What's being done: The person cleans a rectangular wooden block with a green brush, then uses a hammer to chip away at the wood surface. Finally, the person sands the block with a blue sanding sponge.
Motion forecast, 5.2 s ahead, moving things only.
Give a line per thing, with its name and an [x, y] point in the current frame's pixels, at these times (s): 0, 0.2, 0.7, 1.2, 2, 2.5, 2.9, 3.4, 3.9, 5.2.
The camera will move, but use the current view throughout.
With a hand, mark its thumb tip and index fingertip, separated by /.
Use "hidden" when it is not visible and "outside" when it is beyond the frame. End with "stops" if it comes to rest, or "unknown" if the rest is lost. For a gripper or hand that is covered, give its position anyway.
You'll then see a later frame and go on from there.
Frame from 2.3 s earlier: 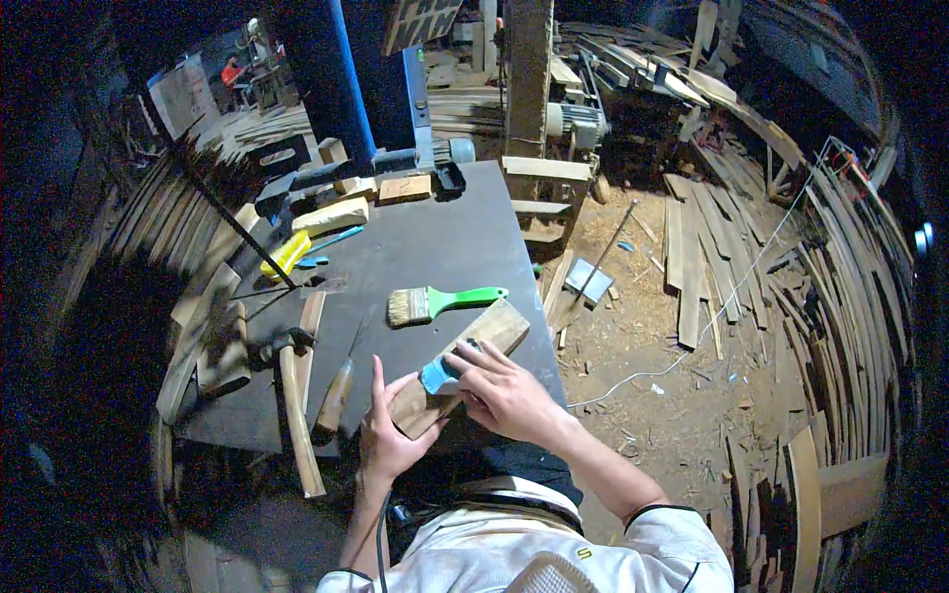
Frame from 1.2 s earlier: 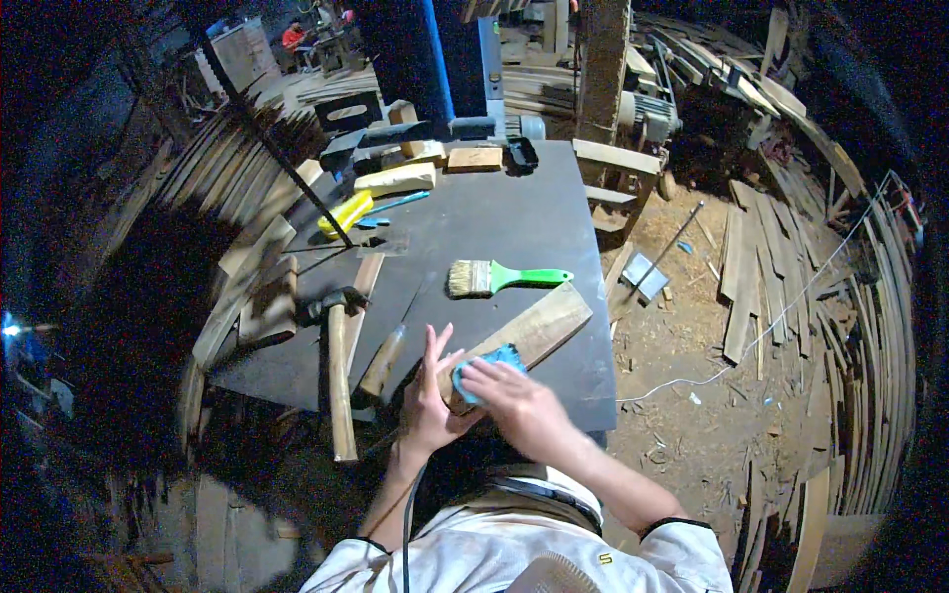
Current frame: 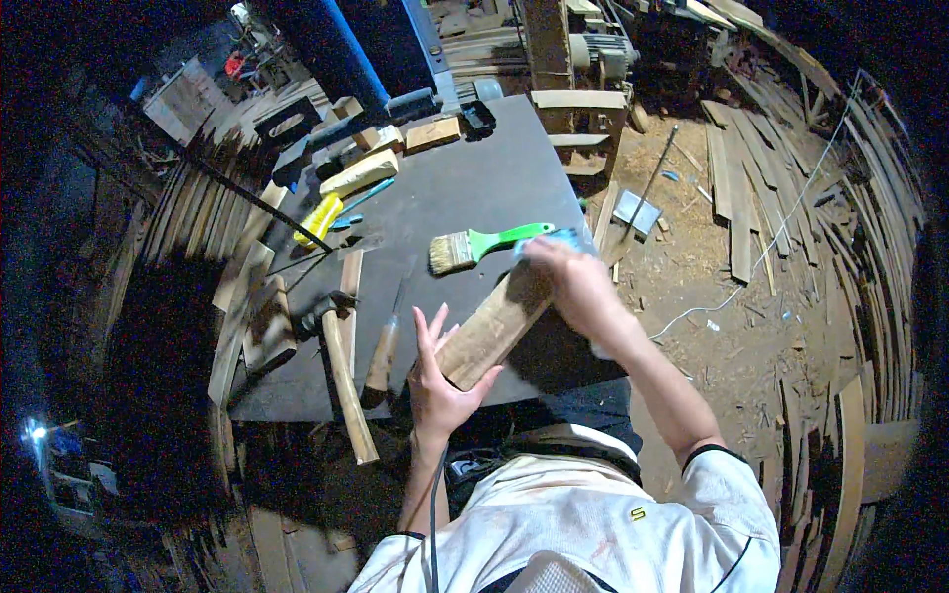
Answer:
rectangular wooden block: [504, 319] [510, 311] [507, 310] [503, 312] [497, 307] [501, 300] [506, 289] [499, 298] [508, 292] [508, 299]
blue sanding sponge: [550, 248] [491, 323] [511, 297] [545, 269] [497, 301] [514, 267] [479, 323] [522, 257] [499, 292] [519, 256]
left hand: [499, 368]/[413, 307] [500, 368]/[414, 307] [500, 369]/[408, 310] [495, 367]/[421, 310] [415, 324]/[442, 324] [488, 348]/[430, 305] [489, 351]/[397, 310] [487, 349]/[402, 307] [489, 349]/[407, 307] [514, 358]/[425, 297]
right hand: [538, 290]/[516, 268] [510, 342]/[478, 317] [520, 337]/[494, 316] [544, 311]/[520, 281] [518, 332]/[484, 300] [516, 307]/[488, 277] [495, 346]/[466, 317] [528, 302]/[498, 273] [520, 313]/[486, 287] [528, 294]/[500, 268]

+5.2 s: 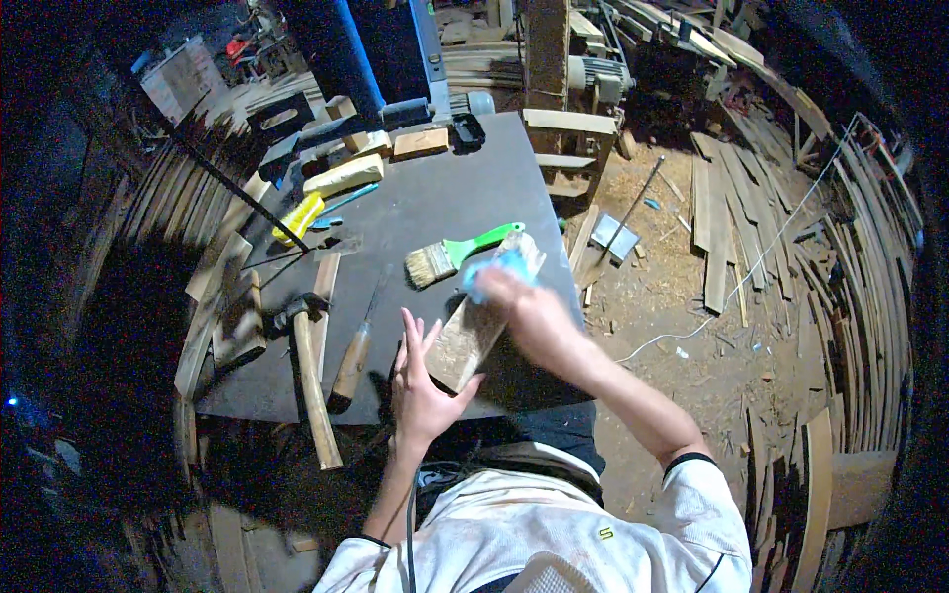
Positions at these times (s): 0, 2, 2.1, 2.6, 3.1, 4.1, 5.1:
blue sanding sponge: [497, 273] [472, 316] [489, 283] [482, 293] [479, 284] [487, 297] [523, 248]
right hand: [502, 311]/[476, 283] [490, 352]/[455, 326] [505, 325]/[473, 298] [505, 322]/[471, 294] [494, 324]/[464, 297] [509, 336]/[474, 309] [531, 289]/[499, 269]

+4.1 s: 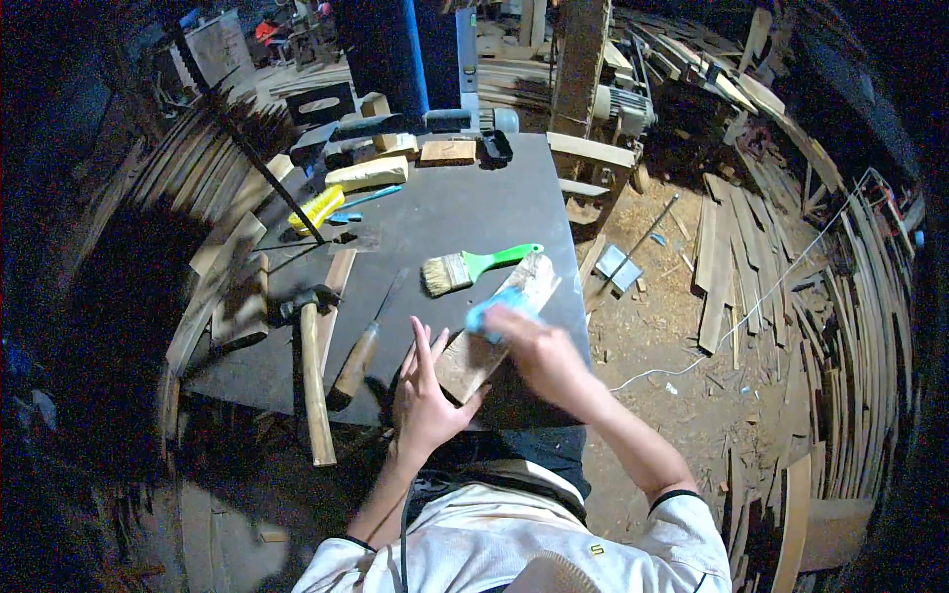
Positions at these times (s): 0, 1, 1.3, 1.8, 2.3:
blue sanding sponge: [500, 313] [540, 270] [489, 284] [494, 213] [494, 213]
left hand: [488, 386]/[411, 317] [496, 387]/[421, 313] [495, 387]/[417, 314] [460, 401]/[397, 337] [335, 416]/[327, 415]
right hand: [515, 354]/[485, 323] [542, 311]/[515, 287] [506, 316]/[479, 285] [537, 370]/[537, 326] [545, 370]/[553, 332]

